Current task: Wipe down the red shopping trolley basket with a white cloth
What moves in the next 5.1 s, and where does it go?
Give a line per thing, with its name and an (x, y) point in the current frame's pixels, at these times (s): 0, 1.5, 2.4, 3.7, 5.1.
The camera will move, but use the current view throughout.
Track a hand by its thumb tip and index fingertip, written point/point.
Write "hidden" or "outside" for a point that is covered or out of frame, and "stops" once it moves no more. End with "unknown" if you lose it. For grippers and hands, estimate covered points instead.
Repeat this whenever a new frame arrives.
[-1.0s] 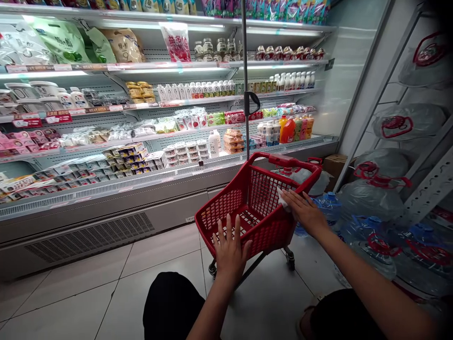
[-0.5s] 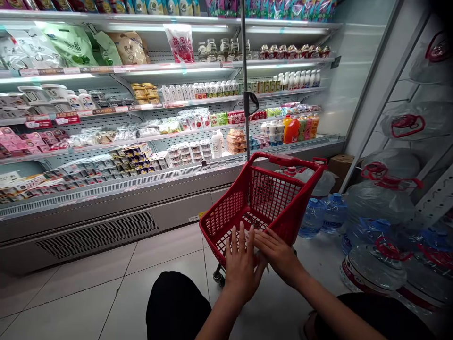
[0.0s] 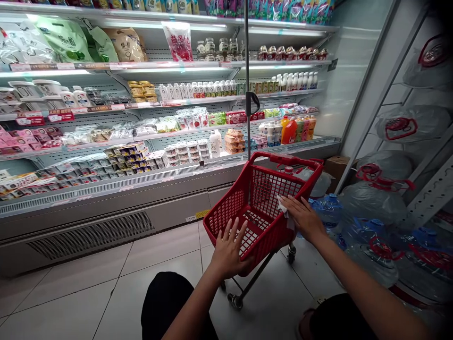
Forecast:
red shopping trolley: (259, 215) (248, 212) (255, 216) (267, 226) (254, 216)
white cloth: (285, 209) (262, 264) (293, 262) (241, 224) (205, 197)
left hand: (252, 258)/(247, 223) (257, 260)/(268, 231) (254, 239)/(255, 216) (229, 233)/(240, 206) (218, 213)/(217, 196)
right hand: (292, 212)/(280, 198) (271, 261)/(254, 245) (297, 262)/(291, 245) (246, 233)/(244, 211) (259, 239)/(262, 219)

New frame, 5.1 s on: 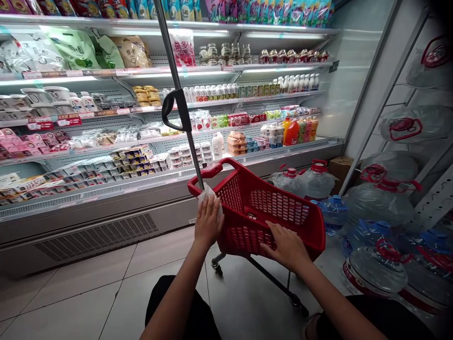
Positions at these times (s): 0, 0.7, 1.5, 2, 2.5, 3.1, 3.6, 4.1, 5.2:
red shopping trolley: (258, 217) (246, 212) (250, 214) (252, 215) (263, 213) (274, 214) (276, 219) (280, 222) (271, 220)
white cloth: (209, 198) (235, 215) (233, 234) (210, 227) (232, 236) (219, 230) (239, 233) (240, 235) (283, 221)
left hand: (222, 214)/(221, 198) (246, 236)/(247, 217) (248, 262)/(246, 239) (223, 248)/(218, 228) (247, 266)/(248, 242) (221, 249)/(232, 231) (247, 248)/(249, 227) (240, 238)/(231, 219) (244, 240)/(238, 219)
right hand: (263, 241)/(266, 220) (277, 248)/(276, 242) (269, 249)/(263, 226) (252, 264)/(248, 233) (260, 260)/(255, 229) (256, 248)/(255, 221) (247, 252)/(245, 224) (246, 250)/(237, 232) (302, 225)/(285, 210)

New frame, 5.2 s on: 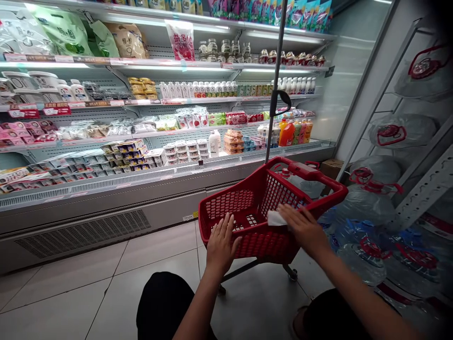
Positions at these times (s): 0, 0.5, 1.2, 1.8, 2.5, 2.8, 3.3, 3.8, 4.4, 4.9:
red shopping trolley: (265, 217) (264, 217) (261, 217) (260, 216) (251, 213) (252, 212) (254, 211) (252, 208) (252, 213) (250, 207)
white cloth: (277, 218) (271, 222) (278, 219) (295, 205) (262, 220) (282, 200) (249, 237) (260, 214) (267, 236) (258, 245)
left hand: (239, 237)/(234, 216) (236, 235)/(232, 216) (230, 232)/(226, 213) (235, 234)/(230, 214) (236, 241)/(228, 220) (244, 241)/(237, 219) (255, 245)/(244, 216) (251, 236)/(238, 213) (243, 259)/(239, 219) (255, 244)/(246, 216)
right hand: (295, 223)/(279, 208) (292, 227)/(274, 212) (299, 225)/(279, 210) (313, 215)/(300, 196) (280, 227)/(262, 213) (297, 207)/(287, 190) (262, 239)/(248, 227) (273, 217)/(261, 202) (276, 239)/(262, 225) (271, 257)/(259, 238)

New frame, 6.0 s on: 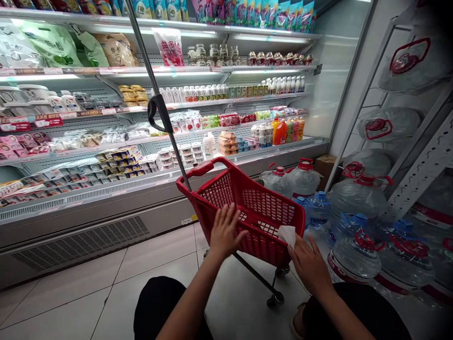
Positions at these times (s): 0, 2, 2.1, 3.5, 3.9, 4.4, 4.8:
white cloth: (287, 236) hidden hidden (265, 241) (258, 245) (262, 244) (277, 215)
left hand: (247, 233)/(242, 211) (261, 242)/(251, 206) (256, 238)/(247, 208) (246, 222)/(246, 223) (243, 225)/(245, 210) (251, 233)/(252, 232) (222, 213)/(222, 207)

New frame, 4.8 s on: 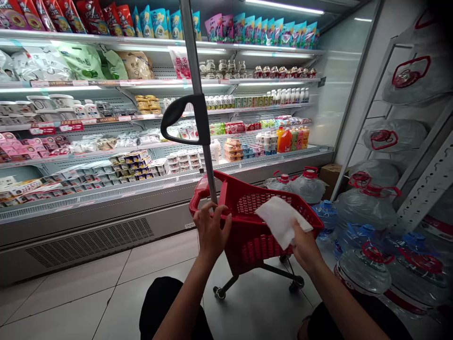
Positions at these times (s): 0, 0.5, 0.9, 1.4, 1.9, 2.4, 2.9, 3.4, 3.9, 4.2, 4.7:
red shopping trolley: (253, 223) (250, 222) (247, 220) (248, 217) (246, 214) (244, 216) (247, 215) (248, 219) (248, 214) (247, 214) (246, 220)
white cloth: (282, 219) (234, 221) (277, 232) (254, 233) (252, 231) (279, 244) (274, 246) (277, 267) (266, 250) (274, 248) (250, 245)
left hand: (229, 214)/(229, 209) (223, 217)/(226, 198) (226, 217)/(225, 203) (223, 215)/(220, 198) (231, 219)/(230, 202) (230, 216)/(228, 201) (246, 225)/(247, 210) (238, 229)/(235, 213) (257, 241)/(254, 225) (248, 239)/(245, 221) (211, 230)/(208, 216)
right hand: (288, 216)/(283, 212) (230, 233)/(222, 211) (280, 242)/(267, 219) (260, 236)/(249, 217) (252, 235)/(245, 215) (282, 247)/(272, 226) (284, 256)/(268, 232) (292, 282)/(268, 259) (281, 270)/(259, 251) (292, 258)/(268, 246) (268, 253)/(250, 246)

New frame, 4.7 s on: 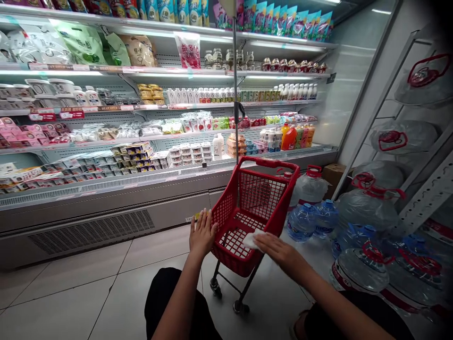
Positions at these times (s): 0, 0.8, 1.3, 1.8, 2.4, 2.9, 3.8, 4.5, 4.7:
red shopping trolley: (252, 215) (257, 219) (264, 218) (264, 218) (261, 216) (256, 215) (254, 217) (264, 220) (266, 221)
white cloth: (254, 240) (314, 201) (258, 233) (318, 204) (323, 197) (272, 223) (271, 231) (284, 213) (292, 236)
left hand: (214, 224)/(212, 210) (243, 241)/(235, 218) (252, 244)/(244, 219) (248, 239)/(241, 216) (245, 235)/(238, 214) (259, 244)/(252, 221) (263, 247)/(253, 219) (257, 233)/(242, 212) (265, 241)/(248, 219)
right hand: (273, 249)/(255, 241) (316, 213)/(306, 191) (262, 250)/(246, 235) (322, 224)/(303, 203) (328, 214)/(313, 194) (280, 240)/(265, 222) (276, 246)/(259, 230) (284, 223)/(275, 212) (288, 258)/(281, 235)

